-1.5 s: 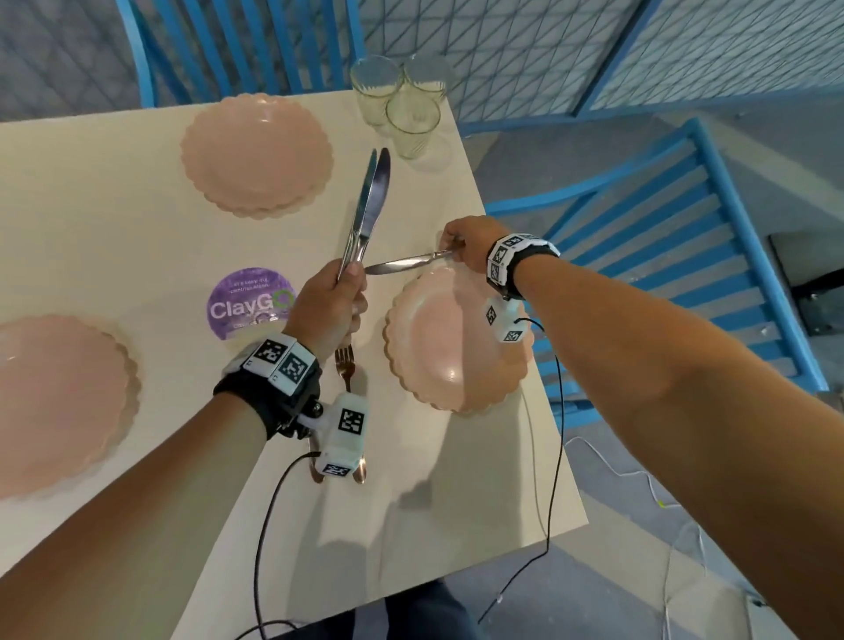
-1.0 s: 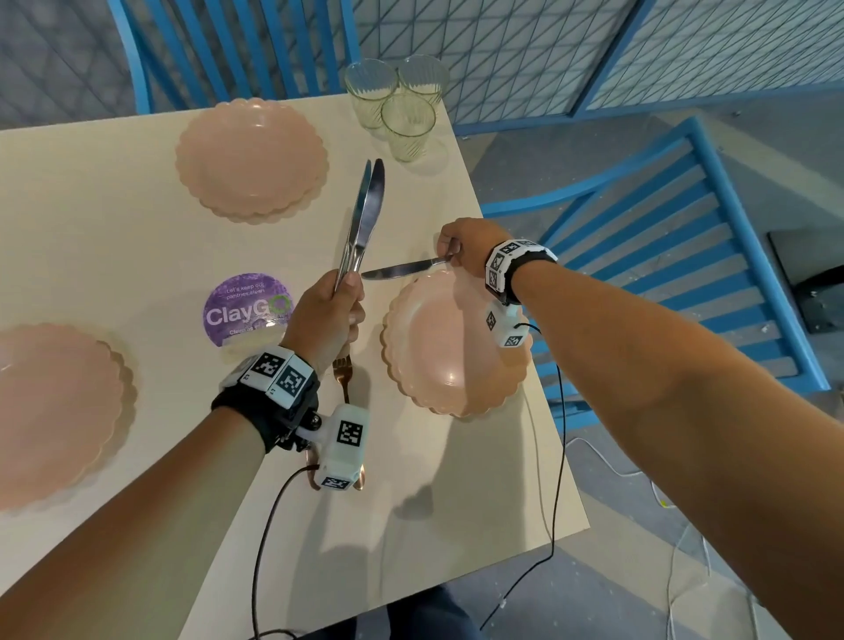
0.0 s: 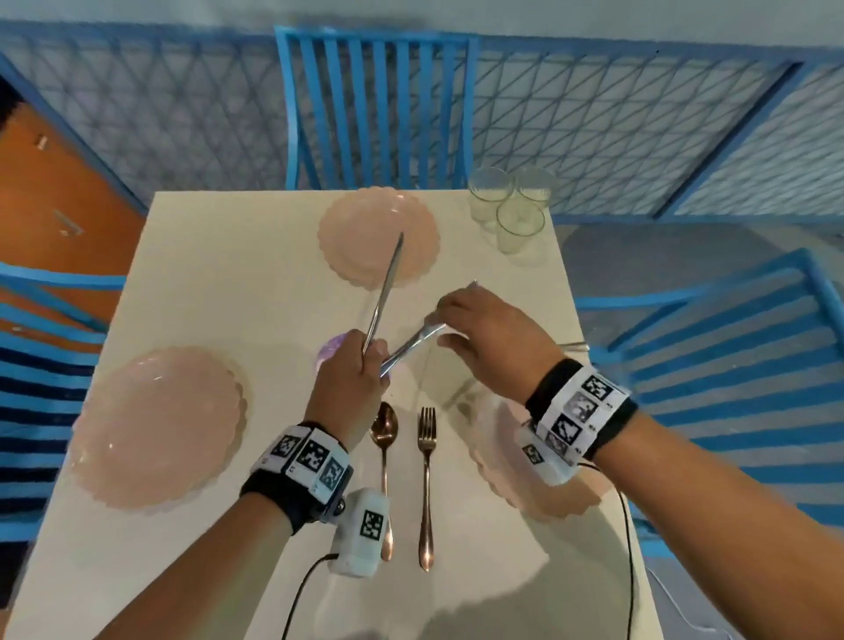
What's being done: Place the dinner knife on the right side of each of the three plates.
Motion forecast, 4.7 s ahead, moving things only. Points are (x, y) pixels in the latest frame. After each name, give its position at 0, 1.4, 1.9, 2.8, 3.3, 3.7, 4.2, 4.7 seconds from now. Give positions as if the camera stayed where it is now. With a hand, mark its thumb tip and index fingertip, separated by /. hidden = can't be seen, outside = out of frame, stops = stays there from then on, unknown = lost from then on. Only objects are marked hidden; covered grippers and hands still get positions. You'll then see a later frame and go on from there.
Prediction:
silver dinner knife: (425, 333) (291, 190) hidden hidden (295, 237) stops
silver dinner knife: (381, 301) (222, 208) (224, 213) (221, 221) hidden hidden hidden hidden
left hand: (376, 339)/(385, 357) (220, 239)/(243, 241) (218, 241)/(242, 241) (199, 248)/(223, 248) unknown
right hand: (445, 341)/(431, 326) (293, 214)/(298, 215) (291, 215)/(290, 213) (291, 213)/(300, 204) unknown

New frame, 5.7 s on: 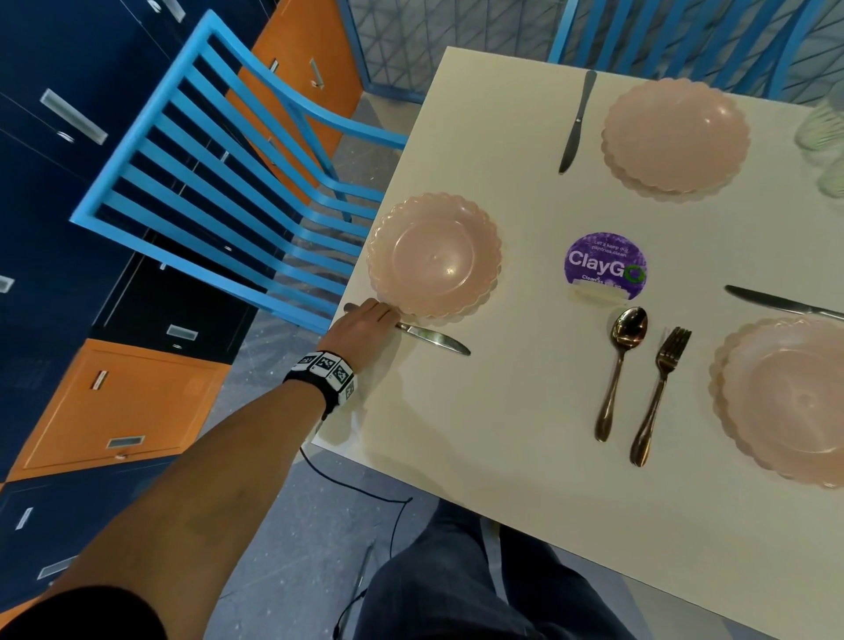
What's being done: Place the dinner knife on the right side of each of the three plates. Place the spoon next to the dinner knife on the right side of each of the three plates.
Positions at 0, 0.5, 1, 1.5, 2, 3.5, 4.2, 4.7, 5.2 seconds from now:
copper spoon: (617, 368) (617, 368) (617, 368) (617, 368) hidden (747, 272) (737, 283) (761, 290) (800, 298)
copper spoon: hidden hidden hidden hidden hidden hidden hidden (779, 243) (644, 247)
copper spoon: hidden hidden hidden hidden hidden (828, 245) (815, 250) (778, 225) (670, 183)

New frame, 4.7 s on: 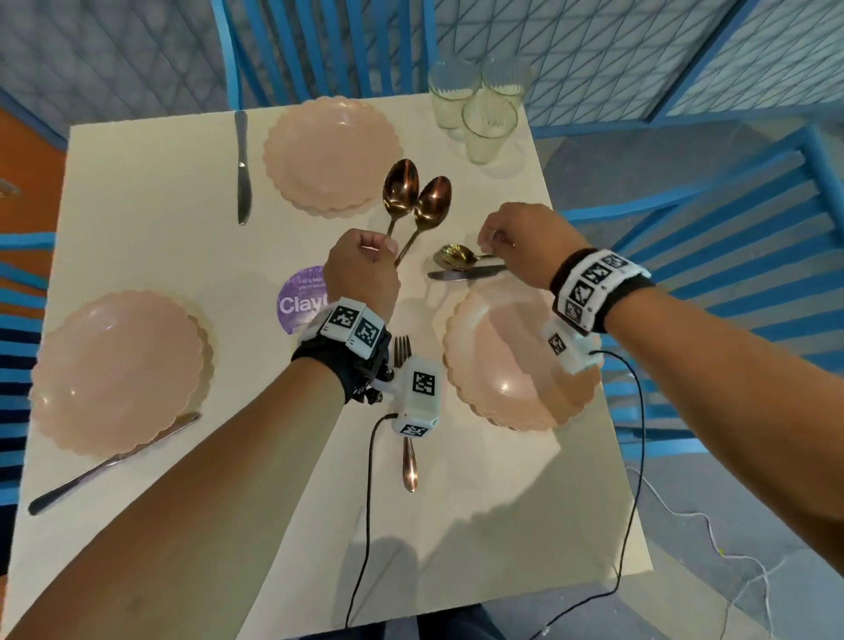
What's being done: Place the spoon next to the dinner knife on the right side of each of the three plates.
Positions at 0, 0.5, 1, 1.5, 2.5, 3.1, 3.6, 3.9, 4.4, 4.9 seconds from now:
copper spoon: (414, 235) (307, 288) (227, 180) (235, 162) (236, 167) (228, 166) stops
copper spoon: (392, 224) (258, 226) (103, 166) (125, 150) (123, 172) (107, 185) hidden hidden hidden hidden
left hand: (387, 241)/(393, 243) (244, 245)/(247, 249) (114, 183)/(116, 186) (129, 170)/(137, 171) (128, 190)/(134, 189) (109, 210)/(104, 200) unknown
right hand: (494, 238)/(485, 245) (302, 281)/(300, 294) (205, 166)/(206, 171) (211, 159)/(229, 144) (225, 149)/(216, 139) (185, 130)/(212, 129) unknown

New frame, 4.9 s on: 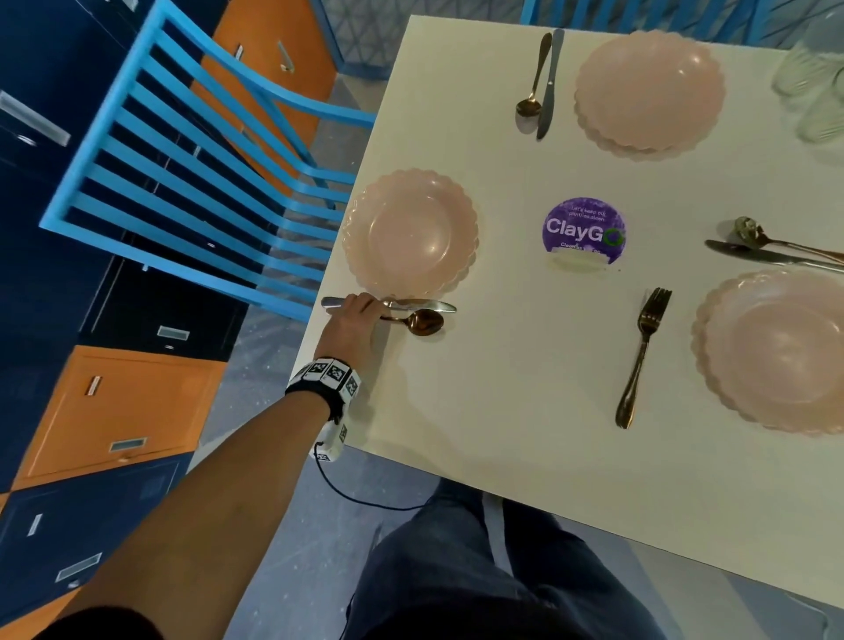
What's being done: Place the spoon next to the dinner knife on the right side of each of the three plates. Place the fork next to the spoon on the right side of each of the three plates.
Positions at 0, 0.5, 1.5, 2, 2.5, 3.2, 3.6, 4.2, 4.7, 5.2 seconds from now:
copper fork: (641, 355) (641, 355) hidden hidden (799, 357) (749, 443) (761, 445) (766, 449) outside outside
copper fork: hidden hidden hidden hidden hidden (772, 375) (780, 383) (780, 389) (795, 360) (815, 293)
copper fork: hidden hidden hidden hidden hidden (715, 355) (722, 363) (722, 369) (728, 350) (700, 284)

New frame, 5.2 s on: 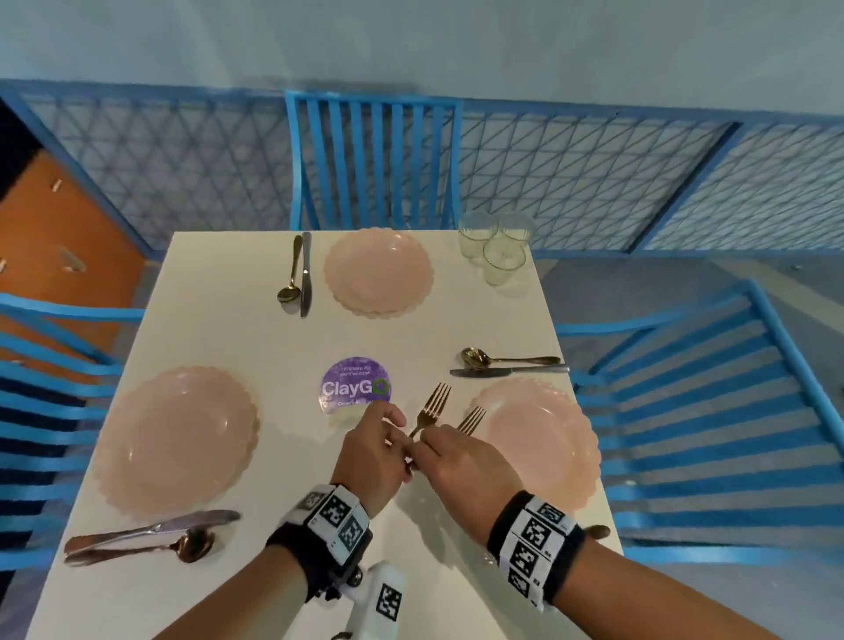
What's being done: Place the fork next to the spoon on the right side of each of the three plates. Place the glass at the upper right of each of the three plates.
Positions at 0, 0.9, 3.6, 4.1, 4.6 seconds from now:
copper fork: (459, 433) (442, 268) stops
copper fork: (417, 429) (383, 265) (238, 355) (229, 356) (209, 361)
left hand: (389, 450)/(401, 430) (367, 269)/(371, 263) (203, 357)/(209, 354) (207, 352)/(210, 347) (410, 258)/(398, 227)
right hand: (438, 479)/(421, 473) (448, 269)/(447, 264) unknown

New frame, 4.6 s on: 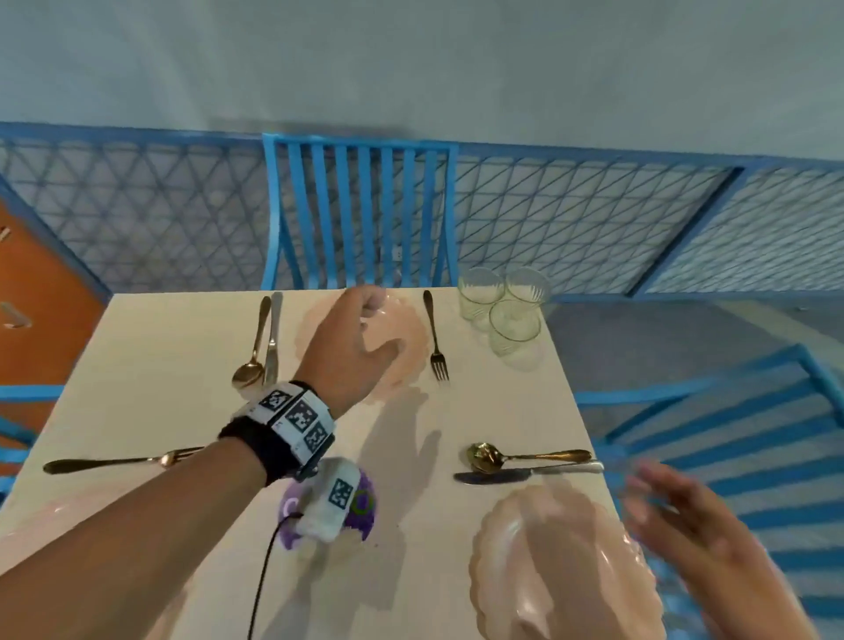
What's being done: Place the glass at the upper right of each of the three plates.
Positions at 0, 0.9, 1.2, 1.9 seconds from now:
clear ribbed glass: (480, 294) (478, 290) (458, 299) (264, 441)
clear ribbed glass: (513, 326) (509, 325) (525, 327) (417, 439)
left hand: (401, 340)/(386, 300) (497, 314)/(470, 281) (477, 326)/(447, 292) (288, 470)/(248, 433)
right hand: (607, 484)/(622, 447) (493, 343)/(525, 318) (502, 347)/(536, 319) (377, 475)/(423, 431)

